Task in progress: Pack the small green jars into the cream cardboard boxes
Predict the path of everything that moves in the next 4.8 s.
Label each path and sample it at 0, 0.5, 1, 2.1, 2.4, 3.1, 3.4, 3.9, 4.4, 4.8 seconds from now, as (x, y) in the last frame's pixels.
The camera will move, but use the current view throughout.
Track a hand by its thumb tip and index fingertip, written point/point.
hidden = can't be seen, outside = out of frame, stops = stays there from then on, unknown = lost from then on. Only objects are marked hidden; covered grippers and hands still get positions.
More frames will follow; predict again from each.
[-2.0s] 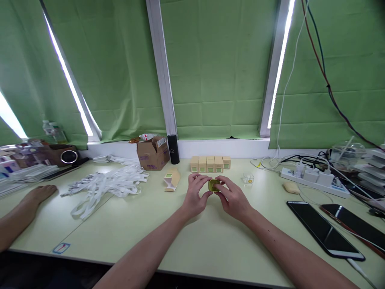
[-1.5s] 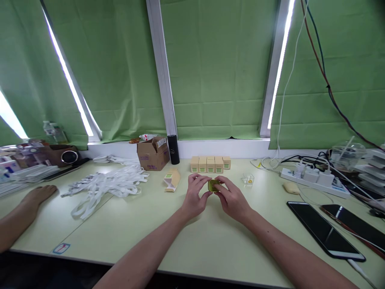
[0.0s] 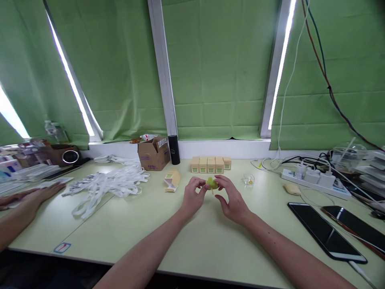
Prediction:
green jar lid: (212, 183) (213, 186) (216, 191) (204, 179) (204, 178) (208, 177) (213, 180) stops
small white inner cap: hidden hidden hidden (221, 174) (222, 175) (223, 180) (221, 180) stops
left hand: (207, 183)/(207, 186) (204, 184)/(208, 182) (214, 196)/(218, 185) (202, 181)/(203, 175) (202, 180)/(203, 176) (208, 176)/(206, 170) (211, 180)/(210, 174) (213, 182)/(212, 176) (215, 183)/(213, 178) (216, 184)/(214, 181)
right hand: (220, 194)/(215, 181) (218, 191)/(216, 181) (220, 187)/(216, 183) (218, 176)/(218, 175) (223, 178)/(222, 175) (222, 182)/(222, 175) (220, 180)/(220, 177) (217, 182)/(215, 178) stops

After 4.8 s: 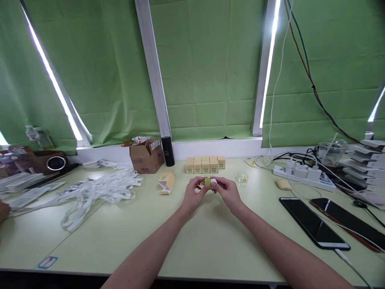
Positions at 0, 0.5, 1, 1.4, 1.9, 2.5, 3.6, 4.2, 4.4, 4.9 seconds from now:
small white inner cap: (214, 183) (213, 182) (209, 181) (209, 185) (208, 185) (209, 184) (207, 184) (207, 183) (208, 182) (211, 176)
left hand: (210, 185)/(208, 181) (211, 187)/(209, 179) (210, 184)/(205, 175) (211, 186)/(213, 182) (211, 184)/(214, 181) (212, 182)/(211, 178) (212, 184)/(213, 179) (212, 183)/(212, 179) (209, 182)/(210, 176) (203, 181)/(202, 174)
right hand: (211, 182)/(209, 179) (210, 181)/(210, 180) (211, 181)/(210, 181) (212, 190)/(206, 181) (213, 188)/(207, 181) (214, 187)/(206, 178) (213, 188)/(205, 180) (213, 188)/(206, 179) (210, 190)/(208, 175) (211, 183)/(215, 174)

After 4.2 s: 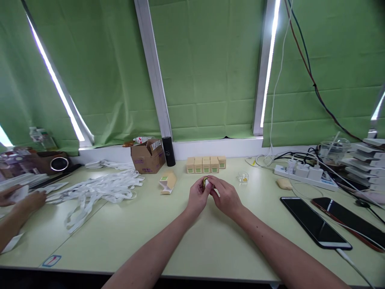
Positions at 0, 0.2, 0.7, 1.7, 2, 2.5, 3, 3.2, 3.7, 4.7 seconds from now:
green jar lid: (205, 181) (206, 181) (210, 180) (203, 177) (198, 175) (194, 174) (194, 174) (194, 174) (201, 175) (211, 183)
small white inner cap: (208, 183) (208, 182) (211, 175) (204, 175) (202, 176) (198, 174) (197, 173) (198, 174) (204, 178) hidden
small clear jar: (242, 179) (242, 179) (242, 179) (242, 179) (236, 180) (225, 181) (215, 182) (215, 182) (216, 183) (215, 188)
left hand: (212, 183)/(212, 178) (210, 181)/(210, 176) (203, 181)/(203, 174) (205, 181)/(201, 173) (199, 175)/(200, 176) (193, 173)/(197, 176) (192, 173)/(197, 176) (193, 173)/(197, 176) (201, 176)/(202, 178) (212, 187)/(210, 178)
right hand: (213, 187)/(206, 179) (211, 189)/(209, 174) (212, 183)/(215, 173) (226, 177)/(225, 175) (234, 180)/(237, 174) (218, 194)/(211, 184) (211, 188)/(215, 175) (215, 180)/(214, 177) (222, 171)/(214, 189) (220, 176)/(213, 193)

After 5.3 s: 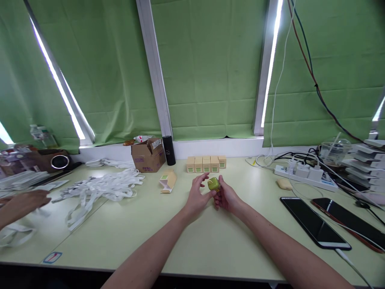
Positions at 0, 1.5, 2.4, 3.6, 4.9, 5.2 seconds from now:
green jar lid: (214, 184) (208, 178) (205, 184) (206, 189) stops
small clear jar: (215, 189) (211, 182) (209, 184) (207, 195) stops
cream cardboard box with green label: (168, 181) (168, 181) (168, 181) (168, 181) (171, 175) (183, 173)
left hand: (214, 192)/(210, 174) (200, 175)/(203, 176) (210, 192)/(206, 179) (205, 188)/(202, 180) (185, 179)/(182, 175) (183, 178)/(184, 171)
right hand: (220, 175)/(216, 192) (214, 182)/(213, 174) (218, 190)/(216, 175) (219, 187)/(217, 179) stops

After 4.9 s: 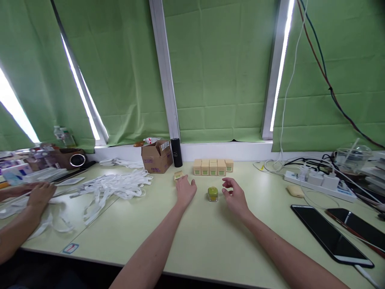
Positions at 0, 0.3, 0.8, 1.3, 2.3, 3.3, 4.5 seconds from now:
cream cardboard box with green label: (179, 177) (191, 174) (207, 167) (226, 173) (225, 171) (216, 180) (212, 176)
left hand: (192, 181)/(189, 176) (190, 180)/(192, 173) (204, 181)/(210, 181) (224, 200)/(233, 201) (214, 189)/(221, 183) (213, 187)/(209, 178) (210, 178)/(211, 179)
right hand: (223, 189)/(222, 181) (223, 189)/(222, 181) (220, 185)/(221, 177) (221, 180)/(225, 178) (224, 180)/(226, 175) (225, 191)/(219, 183) (225, 197)/(218, 176)

